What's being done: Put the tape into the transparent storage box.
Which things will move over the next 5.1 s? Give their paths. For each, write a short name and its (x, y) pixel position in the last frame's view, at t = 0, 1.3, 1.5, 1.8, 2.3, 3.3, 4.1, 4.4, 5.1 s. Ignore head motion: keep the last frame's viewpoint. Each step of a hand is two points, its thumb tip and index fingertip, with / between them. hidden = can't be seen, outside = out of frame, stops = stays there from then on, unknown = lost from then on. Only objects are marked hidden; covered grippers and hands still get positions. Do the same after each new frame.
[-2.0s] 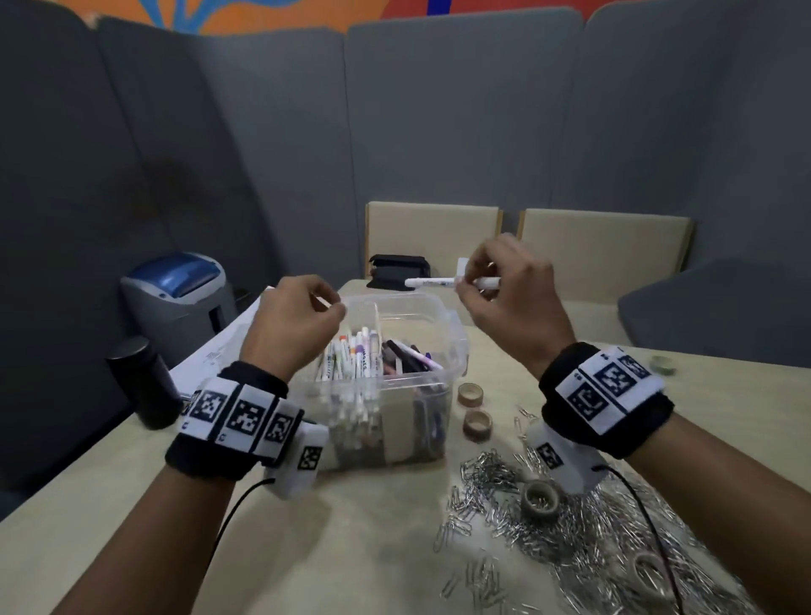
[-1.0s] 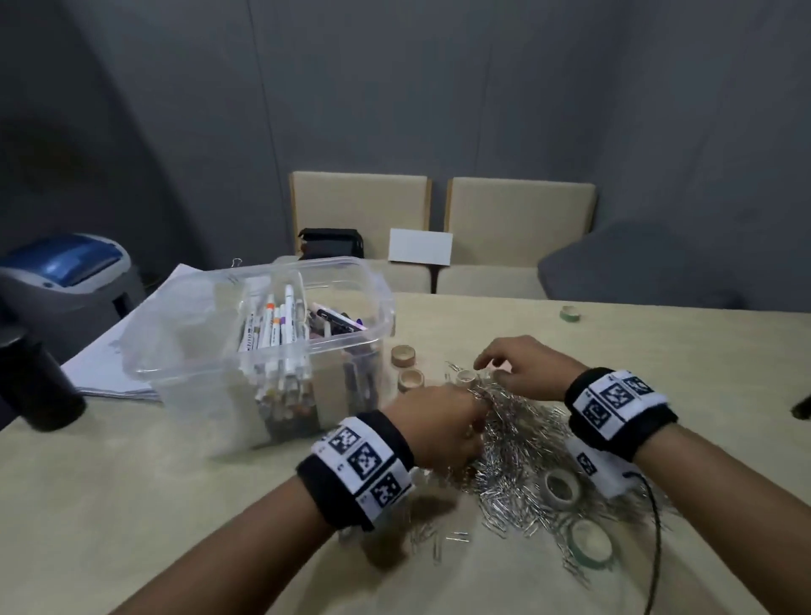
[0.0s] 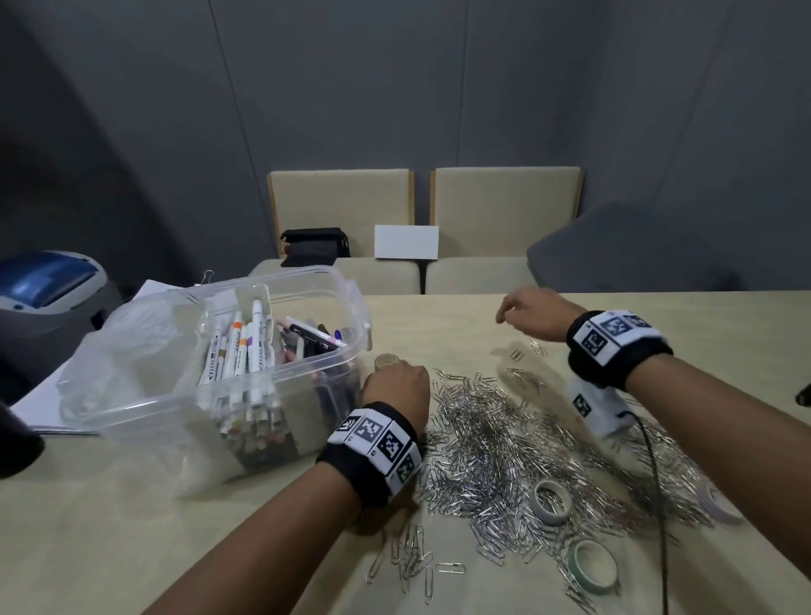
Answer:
small light green tape roll: hidden hidden (615, 511) (636, 576) (479, 377) hidden hidden hidden hidden
green tape roll: (592, 566) (592, 566) (592, 566) (601, 574) (439, 388) hidden hidden hidden hidden
left hand: (408, 389)/(409, 385) (460, 370)/(457, 355) (549, 455)/(550, 453) (551, 527)/(544, 513) (435, 386)/(430, 371) (126, 287)/(112, 286) (282, 240)/(271, 234) (600, 362)/(583, 342) (737, 510)/(712, 494)
right hand: (511, 314)/(500, 323) (566, 443)/(573, 425) (593, 543)/(610, 521) (609, 602)/(608, 573) (438, 412)/(459, 411) (113, 253)/(156, 271) (376, 274)/(368, 273) (657, 351)/(646, 354) outside

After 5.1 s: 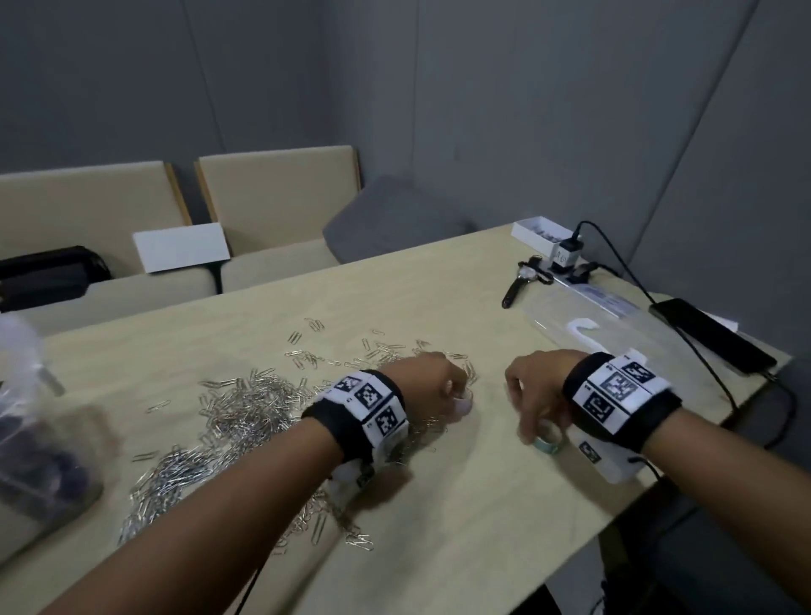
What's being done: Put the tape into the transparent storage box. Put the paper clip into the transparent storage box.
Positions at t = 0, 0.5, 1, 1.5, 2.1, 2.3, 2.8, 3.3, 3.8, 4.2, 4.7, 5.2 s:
pale pink tape roll: (461, 403) (364, 372) hidden hidden hidden hidden hidden hidden hidden hidden hidden hidden
teal tape roll: (547, 440) (391, 317) outside outside hidden hidden hidden hidden hidden hidden hidden hidden
pile of silver paper clips: (247, 425) (247, 425) (247, 425) (247, 425) (247, 425) (275, 473) (270, 477) (278, 478) (138, 596) stops
left hand: (463, 403)/(451, 398) (382, 389)/(356, 376) (78, 358)/(56, 370) outside (51, 454)/(61, 431) (250, 486)/(251, 446) (238, 457)/(239, 439) (219, 462)/(236, 445) outside outside outside (121, 463)/(146, 441)
right hand: (528, 444)/(527, 412) (386, 308)/(396, 289) outside outside (281, 399)/(276, 381) (283, 456)/(278, 405) (285, 435)/(264, 430) (301, 420)/(287, 423) outside outside outside (257, 425)/(259, 403)

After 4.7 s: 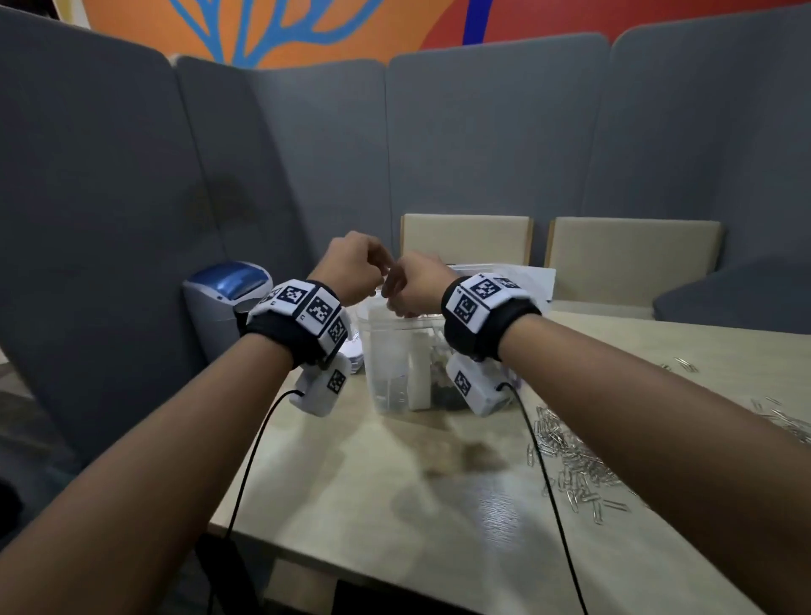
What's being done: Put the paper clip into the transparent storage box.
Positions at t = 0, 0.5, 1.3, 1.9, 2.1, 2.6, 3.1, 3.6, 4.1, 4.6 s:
pile of silver paper clips: (577, 457) (577, 457) (680, 451) (677, 445) (677, 445) (677, 445) (677, 445) (739, 477) (706, 465) (627, 446)
bunch of silver paper clips: hidden hidden (712, 447) (699, 384) (584, 314) (383, 288) hidden hidden hidden hidden
bunch of silver paper clips: hidden hidden hidden hidden hidden hidden hidden hidden (767, 455) (619, 324)
left hand: (366, 273)/(393, 271) (599, 370)/(609, 367) (594, 414)/(610, 420) (423, 274)/(427, 270) (404, 311)/(407, 315) (360, 288)/(369, 261) (490, 283)/(497, 279) (672, 476)/(673, 430) (623, 399)/(644, 410) (441, 256)/(444, 250)
right hand: (393, 303)/(387, 298) (666, 404)/(664, 391) (706, 454)/(693, 443) (682, 376)/(678, 368) (567, 302)/(566, 293) (376, 283)/(387, 283) (647, 359)/(642, 355) (771, 511)/(769, 454) (772, 451)/(752, 443) (611, 316)/(611, 311)

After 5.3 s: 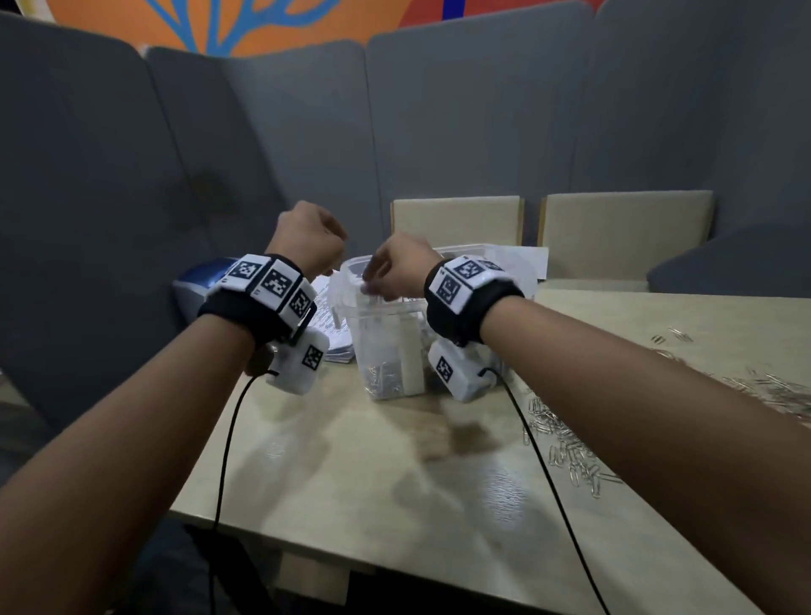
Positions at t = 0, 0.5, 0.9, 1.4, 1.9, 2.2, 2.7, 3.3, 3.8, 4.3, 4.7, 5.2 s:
pile of silver paper clips: (577, 444) (577, 444) (721, 434) (693, 430) (642, 428) (642, 428) (642, 428) (642, 428) (677, 429) (647, 424) (628, 429) (628, 429)
bunch of silver paper clips: hidden hidden hidden (742, 430) (683, 342) (553, 242) (383, 282) hidden hidden hidden hidden hidden
bunch of silver paper clips: hidden hidden hidden hidden hidden hidden hidden hidden hidden (680, 415) (664, 305) (417, 229)
left hand: (328, 244)/(346, 241) (527, 289)/(535, 288) (655, 442)/(657, 394) (630, 397)/(643, 404) (521, 273)/(527, 270) (374, 267)/(379, 266) (337, 254)/(346, 253) (513, 264)/(521, 264) (637, 462)/(653, 412) (579, 394)/(602, 406) (532, 276)/(540, 275) (352, 262)/(357, 263)
right hand: (362, 288)/(367, 281) (611, 324)/(605, 319) (795, 402)/outside (746, 437)/(729, 422) (671, 342)/(673, 337) (547, 240)/(548, 234) (379, 274)/(380, 266) (563, 288)/(562, 288) (702, 440)/(681, 384) (702, 411)/(665, 407) (647, 298)/(636, 289) (405, 219)/(400, 211)

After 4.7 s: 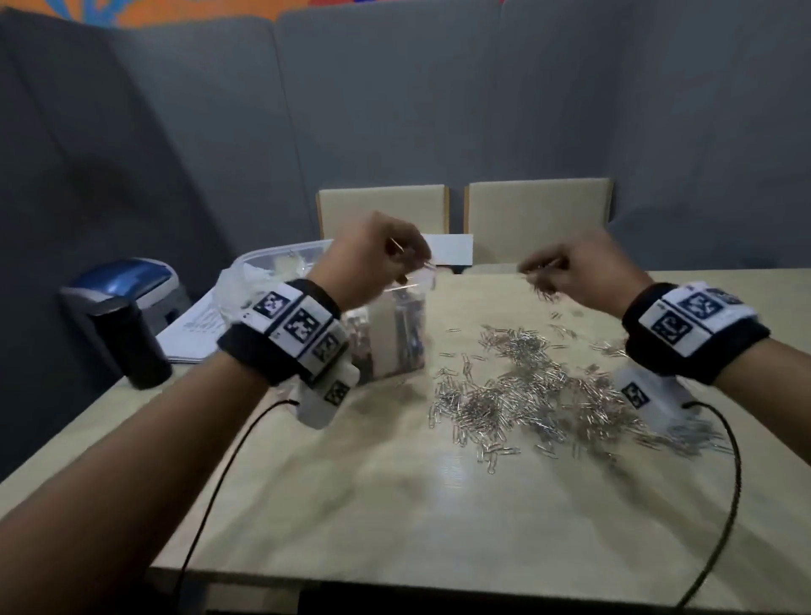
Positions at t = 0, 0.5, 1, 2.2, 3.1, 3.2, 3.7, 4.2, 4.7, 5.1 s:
pile of silver paper clips: (526, 399) (526, 399) (526, 399) (550, 398) (462, 416) (462, 416) (462, 416) (462, 416) (570, 402) (568, 396)
bunch of silver paper clips: (545, 284) (304, 218) hidden hidden hidden hidden hidden hidden hidden hidden
bunch of silver paper clips: hidden hidden hidden (582, 391) (493, 304) (459, 261) (267, 280) hidden hidden hidden
left hand: (419, 262)/(427, 261) (239, 257)/(246, 257) (254, 222)/(268, 213) (491, 384)/(506, 385) (280, 293)/(287, 296) (284, 286)/(293, 295) (223, 284)/(235, 228) (257, 271)/(265, 253) (506, 424)/(505, 376) (546, 420)/(549, 353)
right hand: (530, 278)/(521, 271) (289, 208)/(285, 200) (321, 252)/(306, 251) (583, 398)/(573, 388) (488, 298)/(483, 294) (453, 252)/(450, 251) (258, 274)/(267, 274) (516, 324)/(513, 322) (647, 375)/(662, 344) (573, 409)/(561, 358)

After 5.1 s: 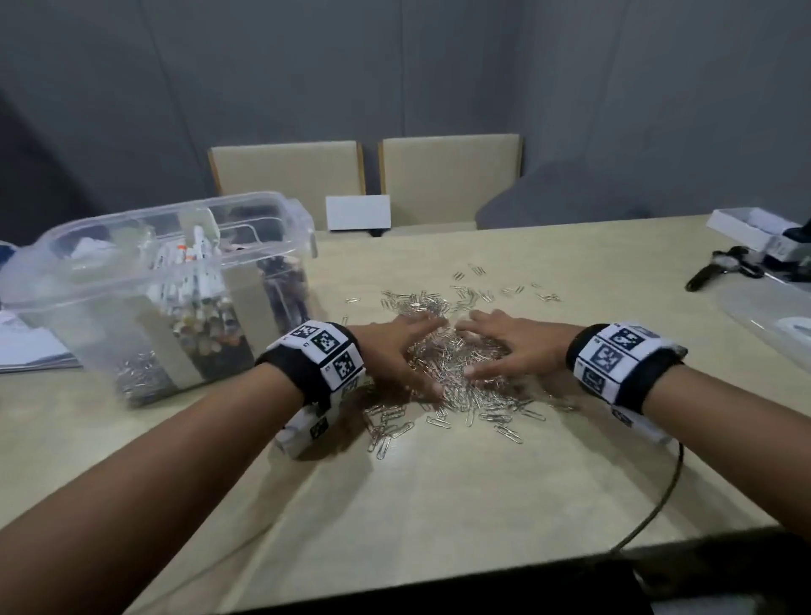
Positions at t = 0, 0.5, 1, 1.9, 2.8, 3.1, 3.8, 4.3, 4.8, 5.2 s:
pile of silver paper clips: (454, 365) (446, 378) (392, 378) (373, 397) (373, 397) (373, 397) (391, 390) (394, 398) stops
left hand: (441, 389)/(446, 318) (425, 366)/(434, 346) (340, 300)/(363, 293) outside/(21, 230) (17, 494)/(14, 479) (5, 513)/(2, 508) (75, 471)/(91, 443) (50, 392)/(86, 364) (95, 252)/(111, 242) (375, 417)/(395, 360)
right hand: (466, 374)/(458, 321) (463, 368)/(453, 355) (437, 300)/(422, 297) (78, 249)/(85, 256) (316, 342)/(302, 348) (368, 359)/(361, 354) (363, 381)/(353, 379) (80, 206)/(76, 194) (241, 224)/(229, 221) (566, 401)/(564, 333)

